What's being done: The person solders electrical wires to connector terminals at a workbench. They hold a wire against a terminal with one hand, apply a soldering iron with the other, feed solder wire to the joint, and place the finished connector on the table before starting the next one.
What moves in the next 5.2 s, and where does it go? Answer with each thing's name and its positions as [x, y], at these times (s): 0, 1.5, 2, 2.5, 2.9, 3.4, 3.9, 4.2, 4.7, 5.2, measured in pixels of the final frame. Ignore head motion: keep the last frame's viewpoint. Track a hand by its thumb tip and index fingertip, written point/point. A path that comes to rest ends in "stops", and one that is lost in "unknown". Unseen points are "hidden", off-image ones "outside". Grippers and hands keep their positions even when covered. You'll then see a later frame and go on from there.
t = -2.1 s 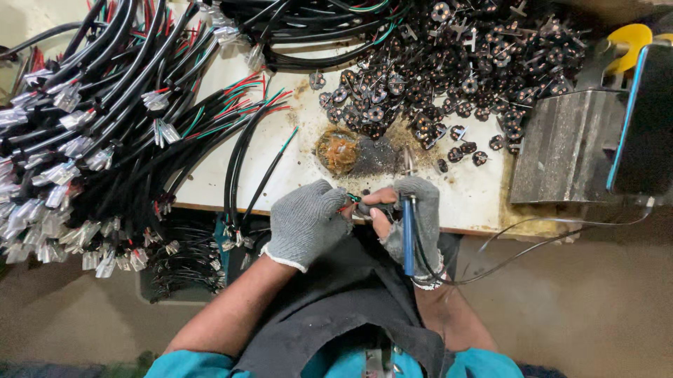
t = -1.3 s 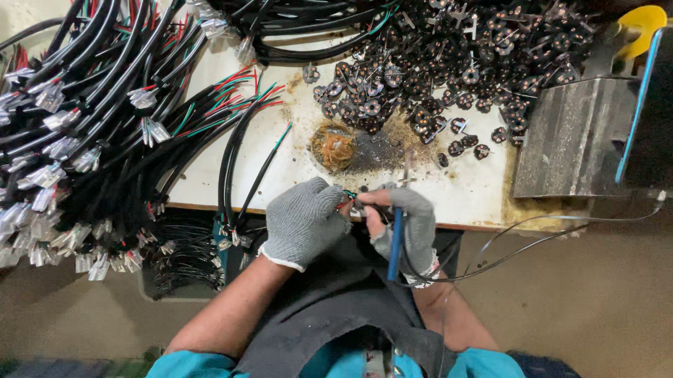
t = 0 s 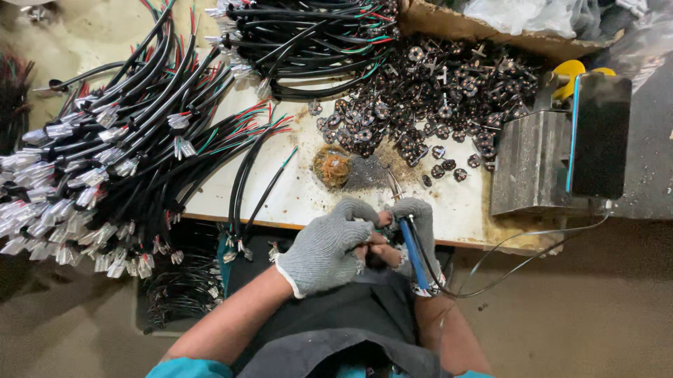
blue-handled soldering iron: [408, 233] [405, 240] [409, 235] [411, 234] [398, 245] [383, 248] [395, 245] [398, 242] [401, 242] [397, 248]
clear plastic bottle: hidden outside [66, 14] [226, 325] [323, 302] [321, 287] [180, 353] [100, 365] [177, 271] hidden
left hand: [364, 250]/[381, 237] outside [218, 133]/[218, 94] [156, 334]/[232, 292] [300, 288]/[333, 289] [334, 349]/[319, 341] [254, 348]/[249, 332] [170, 334]/[162, 318] [138, 285]/[126, 281] [211, 201]/[201, 185]
right hand: [375, 250]/[399, 208] [372, 236]/[391, 218] [374, 230]/[381, 217] [373, 238]/[381, 217] [362, 283]/[360, 233] [353, 285]/[352, 240] [360, 276]/[365, 238] [361, 262]/[366, 236] [364, 253]/[368, 234] [362, 258]/[365, 243]

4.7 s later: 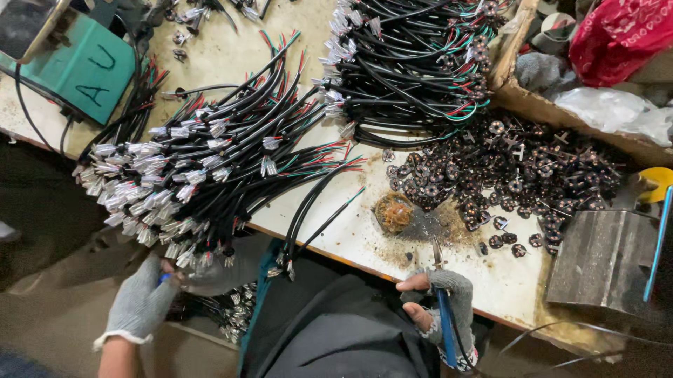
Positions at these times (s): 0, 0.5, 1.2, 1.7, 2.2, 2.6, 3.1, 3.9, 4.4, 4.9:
blue-handled soldering iron: [443, 302] [437, 308] [434, 308] [430, 307] [433, 309] [441, 307] [444, 302] [441, 305] [437, 307] [459, 329]
black cable with clear plug: [298, 212] [298, 212] [298, 212] [298, 212] [298, 212] [298, 212] [298, 212] [304, 211] [282, 190] [353, 298]
black cable with clear plug: [308, 206] [308, 206] [308, 206] [308, 206] [308, 206] [308, 206] [308, 206] [313, 206] [297, 195] [297, 195]
black cable with clear plug: [324, 226] [324, 226] [324, 226] [324, 226] [324, 226] [324, 226] [324, 226] [319, 204] [284, 144] [277, 154]
left hand: [181, 275]/[171, 268] [260, 212]/[255, 195] [299, 181]/[295, 172] [313, 167]/[310, 161] [308, 178]/[307, 176] [275, 215]/[274, 215] [292, 271]/[290, 261] [304, 222]/[299, 206] [299, 205]/[296, 196] [347, 299]/[349, 318]
right hand: [402, 304]/[408, 285] [399, 308]/[404, 293] [401, 310]/[424, 288] [399, 308]/[422, 289] [402, 308]/[420, 292] [407, 303]/[425, 283] [406, 295]/[411, 286] [405, 301]/[430, 280] [398, 300]/[407, 286] [417, 316]/[413, 304]

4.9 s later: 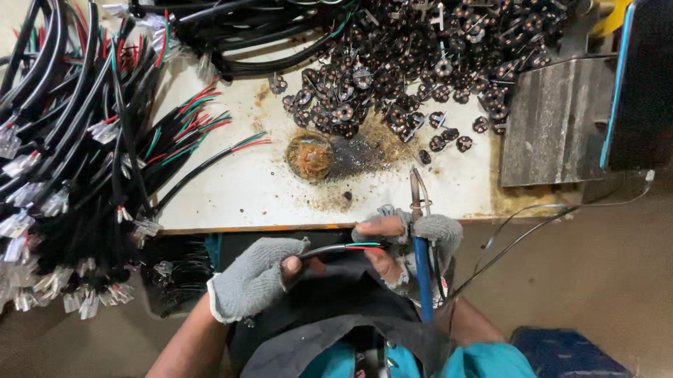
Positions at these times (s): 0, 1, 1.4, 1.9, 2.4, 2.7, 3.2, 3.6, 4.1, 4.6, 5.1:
blue-handled soldering iron: [421, 247] [398, 261] [401, 269] [400, 249] [398, 247] [452, 190] [432, 213] [376, 226] [375, 227] [371, 218] [390, 220]
black cable with clear plug: [310, 253] [316, 242] [316, 249] [317, 250] [311, 255] [280, 221] [282, 222] [285, 222] [267, 194] [269, 189] [309, 226]
round black connector terminal: [425, 156] [425, 156] [425, 156] [425, 156] [425, 156] [425, 158] [374, 199] [365, 196] [354, 192] [344, 186] [339, 201]
left hand: [300, 262]/[315, 272] [323, 252]/[329, 230] [336, 253]/[334, 254] [336, 252]/[337, 245] [333, 253]/[328, 251] [301, 211]/[292, 214] [307, 213]/[298, 215] [308, 212]/[299, 214] [292, 185]/[282, 190] [299, 178]/[288, 180] [324, 221]/[320, 217]
right hand: [377, 250]/[371, 237] [356, 250]/[358, 242] [351, 257]/[353, 245] [348, 244]/[354, 241] [351, 242]/[355, 240] [422, 165]/[444, 160] [405, 192]/[401, 184] [366, 215]/[353, 207] [353, 216]/[360, 205] [355, 205]/[349, 200] [359, 236]/[373, 202]

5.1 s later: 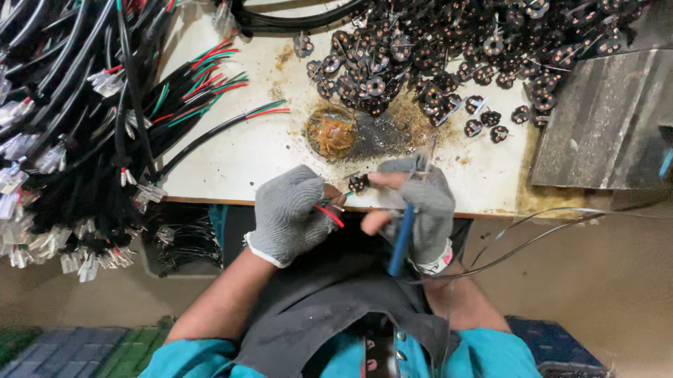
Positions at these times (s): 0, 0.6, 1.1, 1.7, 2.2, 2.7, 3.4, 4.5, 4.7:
blue-handled soldering iron: [410, 210] [402, 248] [397, 249] [397, 247] [405, 249] [391, 251] [397, 252] [402, 200] [398, 201]
black cable with clear plug: [319, 205] [329, 200] [332, 202] [334, 202] stops
left hand: [335, 202]/[332, 198] [339, 211]/[340, 193] [343, 212]/[334, 197] [345, 211]/[337, 194] [344, 210]/[342, 194] [343, 211]/[341, 194] [343, 208]/[339, 195] stops
right hand: [376, 223]/[393, 188] [381, 237]/[382, 229] [381, 239]/[376, 223] [382, 237]/[379, 223] [388, 237]/[383, 220] [372, 241]/[379, 245] [374, 236]/[380, 245] [370, 192]/[368, 181] [370, 190]/[367, 183]

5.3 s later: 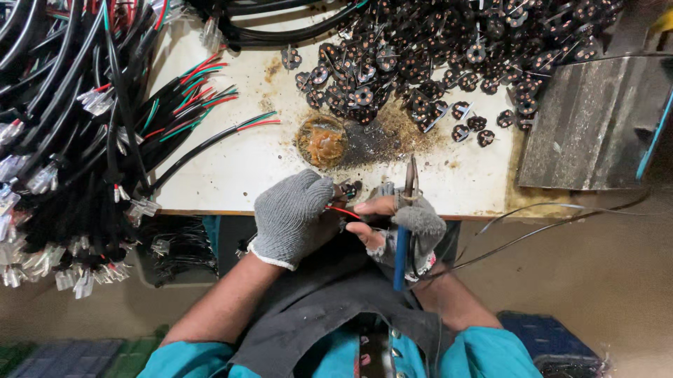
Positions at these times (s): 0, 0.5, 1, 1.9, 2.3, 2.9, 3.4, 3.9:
blue-handled soldering iron: [405, 223] [410, 229] [412, 218] [407, 219] [421, 219] [384, 245] stops
round black connector terminal: [350, 190] [350, 189] [350, 189] [350, 182] [353, 188] [338, 176] [342, 186] [335, 174]
left hand: [340, 210]/[333, 198] [334, 215]/[337, 204] [338, 216]/[336, 215] [341, 225]/[342, 218] [335, 227]/[331, 227] [338, 207]/[330, 212] stops
right hand: [358, 220]/[376, 217] [381, 217]/[367, 214] [363, 205]/[374, 205] [360, 220]/[363, 215] [370, 215]/[376, 212] [364, 243]/[382, 251] [361, 244]/[381, 255] [360, 245]/[379, 250]

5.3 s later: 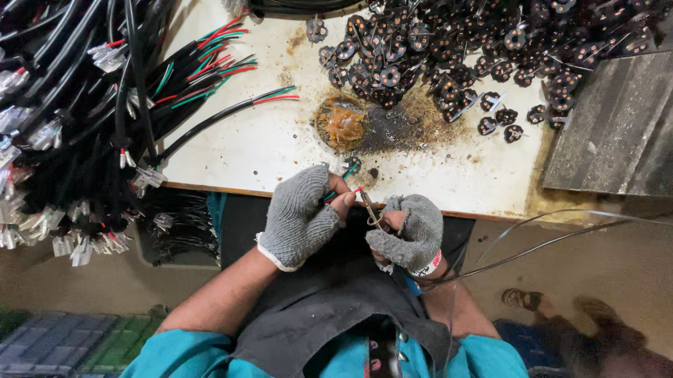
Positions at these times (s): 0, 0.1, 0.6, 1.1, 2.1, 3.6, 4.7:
blue-handled soldering iron: [389, 239] [389, 239] [389, 239] [389, 238] [387, 238] [411, 210] [419, 216]
black cable with clear plug: [330, 196] [331, 196] [333, 195] [332, 194] [327, 192] [335, 199] [348, 210]
round black connector terminal: [352, 166] [353, 167] [355, 170] [357, 174] [342, 158] [352, 167] [361, 179]
left hand: [350, 199]/[342, 199] [350, 199]/[343, 200] [351, 197]/[344, 200] [349, 194]/[343, 199] [350, 193]/[340, 192] [353, 205]/[346, 200] [354, 220]/[351, 210]
right hand: [368, 236]/[385, 246] [368, 237]/[385, 245] [369, 239]/[387, 248] [372, 236]/[389, 245] [370, 237]/[389, 246] [377, 201]/[374, 189] [393, 205]/[383, 197]

